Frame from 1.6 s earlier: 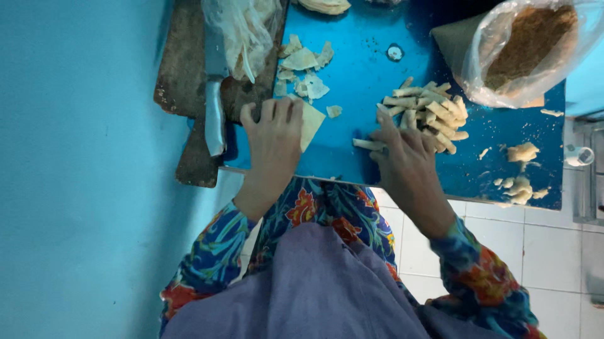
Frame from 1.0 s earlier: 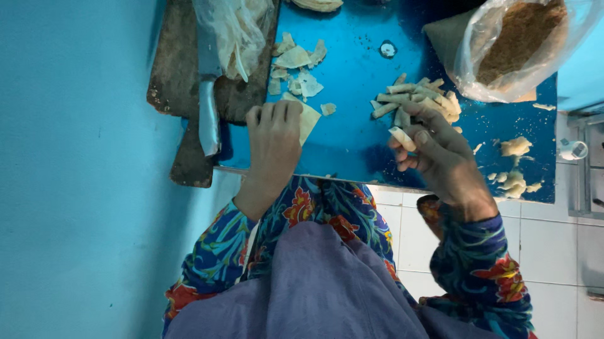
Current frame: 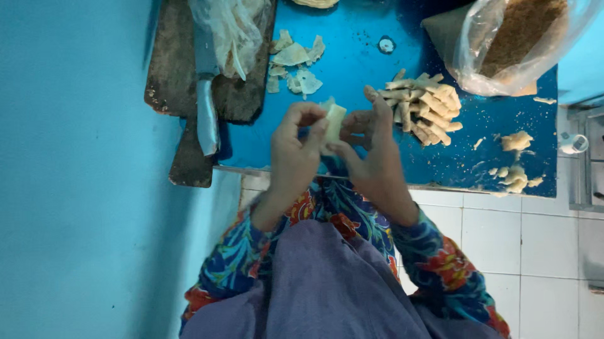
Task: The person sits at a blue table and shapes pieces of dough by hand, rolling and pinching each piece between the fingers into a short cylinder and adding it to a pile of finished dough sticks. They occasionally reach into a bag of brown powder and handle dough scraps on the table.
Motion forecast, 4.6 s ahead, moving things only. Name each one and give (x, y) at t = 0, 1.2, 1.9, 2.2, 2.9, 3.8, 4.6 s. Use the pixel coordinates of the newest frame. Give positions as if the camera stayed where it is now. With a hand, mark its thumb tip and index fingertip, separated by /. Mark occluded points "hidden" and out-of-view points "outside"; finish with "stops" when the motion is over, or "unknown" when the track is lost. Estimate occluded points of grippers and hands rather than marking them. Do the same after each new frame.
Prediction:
thin pale dough wrapper: (332, 124) (390, 147) (368, 160) (379, 160) (383, 152) (374, 146) (369, 157)
left hand: (323, 120)/(322, 113) (365, 142)/(368, 142) (368, 143)/(371, 146) (368, 136)/(366, 129) (374, 153)/(372, 148) (349, 166)/(354, 152) (349, 184)/(359, 175)
right hand: (334, 148)/(365, 90) (400, 143)/(404, 104) (391, 155)/(401, 108) (396, 152)/(404, 111) (387, 154)/(408, 110) (391, 174)/(390, 141) (417, 169)/(381, 146)

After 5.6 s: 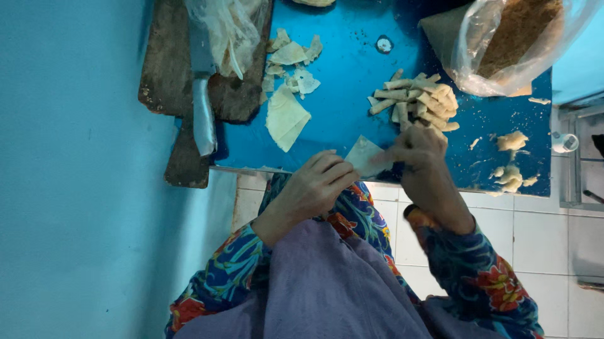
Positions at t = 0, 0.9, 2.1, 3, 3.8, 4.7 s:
left hand: (344, 183)/(356, 175) (343, 183)/(355, 175) (346, 165)/(338, 161) (354, 170)/(353, 162) (356, 179)/(358, 164) (357, 164)/(361, 158)
right hand: (400, 160)/(370, 152) (396, 166)/(366, 145) (460, 90)/(462, 85) (391, 160)/(395, 124) (377, 164)/(382, 132) (376, 173)/(373, 140)

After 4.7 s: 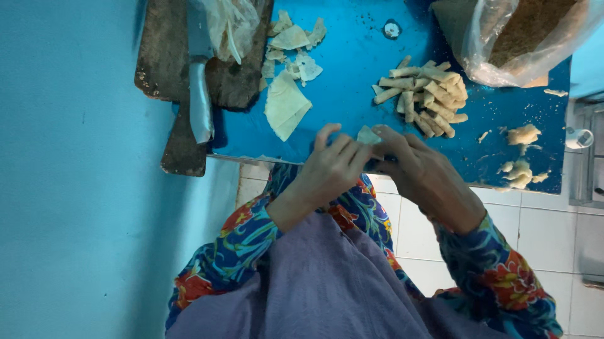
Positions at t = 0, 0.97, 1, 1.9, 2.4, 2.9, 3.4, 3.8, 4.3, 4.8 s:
thin pale dough wrapper: (369, 141) (368, 144) (369, 144) (367, 132) (366, 130) (367, 126) (411, 90) (451, 58) stops
thin pale dough wrapper: (286, 106) (286, 106) (286, 106) (286, 106) (286, 106) (292, 106) (341, 116) (355, 137) (361, 144) (369, 149)
left hand: (361, 155)/(366, 148) (356, 140)/(357, 142) (357, 138)/(358, 141) (352, 153)/(359, 138) (365, 150)/(360, 121) (278, 98)/(275, 99) (329, 109)/(327, 104) (358, 152)/(347, 132) (347, 156)/(338, 141) (354, 174)/(355, 159)
right hand: (380, 165)/(379, 130) (374, 142)/(368, 98) (375, 141)/(368, 97) (377, 147)/(375, 119) (381, 152)/(374, 119) (370, 128)/(380, 93) (399, 135)/(426, 94) (386, 146)/(408, 101) (375, 154)/(397, 101) (516, 184)/(510, 143)

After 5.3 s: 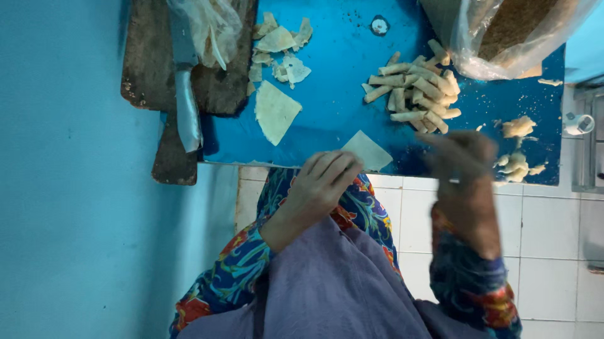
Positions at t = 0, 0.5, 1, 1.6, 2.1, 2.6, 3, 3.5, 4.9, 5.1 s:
left hand: (347, 178)/(360, 161) (346, 180)/(359, 164) (345, 180)/(358, 165) (342, 180)/(354, 165) (333, 172)/(343, 162) (342, 166)/(334, 156) (351, 164)/(343, 156) (344, 162)/(341, 156) (348, 174)/(356, 162) (346, 166)/(355, 155)
right hand: (433, 161)/(424, 146) (376, 131)/(374, 99) (377, 162)/(361, 124) (404, 154)/(375, 156) (526, 63)/(529, 42) outside (528, 18)/outside (353, 165)/(356, 137) (369, 177)/(367, 134) (367, 174)/(364, 132)

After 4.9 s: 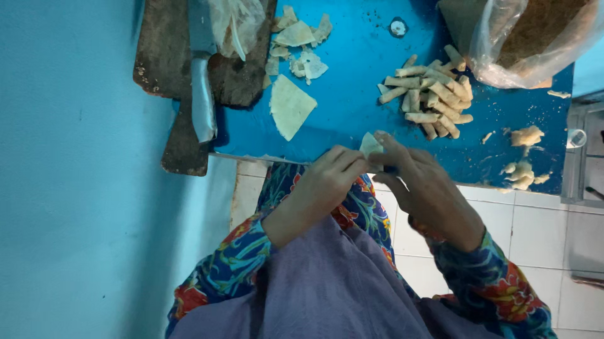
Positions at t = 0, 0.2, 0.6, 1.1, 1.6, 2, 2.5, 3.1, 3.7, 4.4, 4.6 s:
thin pale dough wrapper: (291, 106) (291, 106) (291, 106) (291, 106) (291, 106) (291, 106) (301, 105) (344, 119) (381, 136) (353, 129) (310, 110)
thin pale dough wrapper: hidden hidden hidden hidden hidden hidden hidden (341, 119) (381, 136) (401, 144) (448, 134)
left hand: (355, 174)/(364, 162) (353, 166)/(364, 155) (355, 168)/(361, 153) (359, 142)/(357, 142) (350, 158)/(356, 146) (353, 174)/(351, 153) (289, 103)/(293, 78) (331, 113)/(323, 109) (382, 159)/(370, 123) (336, 123)/(334, 112) (296, 105)/(293, 88)
right hand: (377, 178)/(379, 135) (374, 174)/(375, 132) (379, 153)/(377, 119) (374, 148)/(370, 105) (380, 155)/(377, 125) (391, 177)/(379, 149) (372, 150)/(377, 111) (433, 114)/(466, 75) (389, 151)/(408, 117) (422, 148)/(426, 116) (456, 131)/(504, 94)

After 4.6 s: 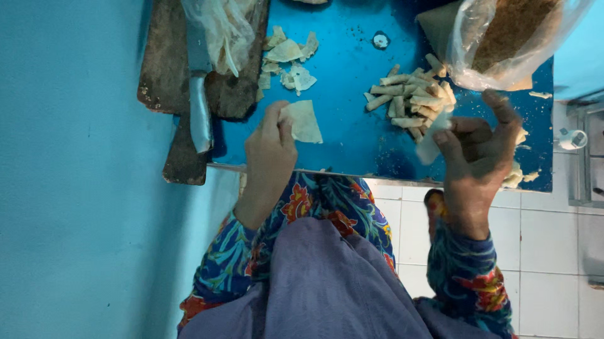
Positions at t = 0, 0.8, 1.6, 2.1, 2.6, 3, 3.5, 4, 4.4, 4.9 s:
thin pale dough wrapper: (433, 138) (369, 154) (367, 154) (370, 153) (369, 152) (368, 152) (371, 153) (373, 152) (373, 152) (366, 152)
left hand: (290, 117)/(287, 102) (349, 180)/(357, 167) (344, 178)/(357, 168) (343, 178)/(357, 168) (346, 178)/(355, 168) (348, 176)/(357, 166) (350, 176)/(355, 167) (356, 159)/(350, 154) (346, 162)/(355, 149) (348, 162)/(353, 156)
right hand: (440, 135)/(482, 99) (504, 211)/(485, 180) (387, 147)/(374, 119) (406, 157)/(378, 133) (398, 161)/(381, 155) (397, 153)/(380, 128) (459, 153)/(434, 142) (486, 28)/outside (505, 47)/(523, 21) (385, 166)/(370, 140)

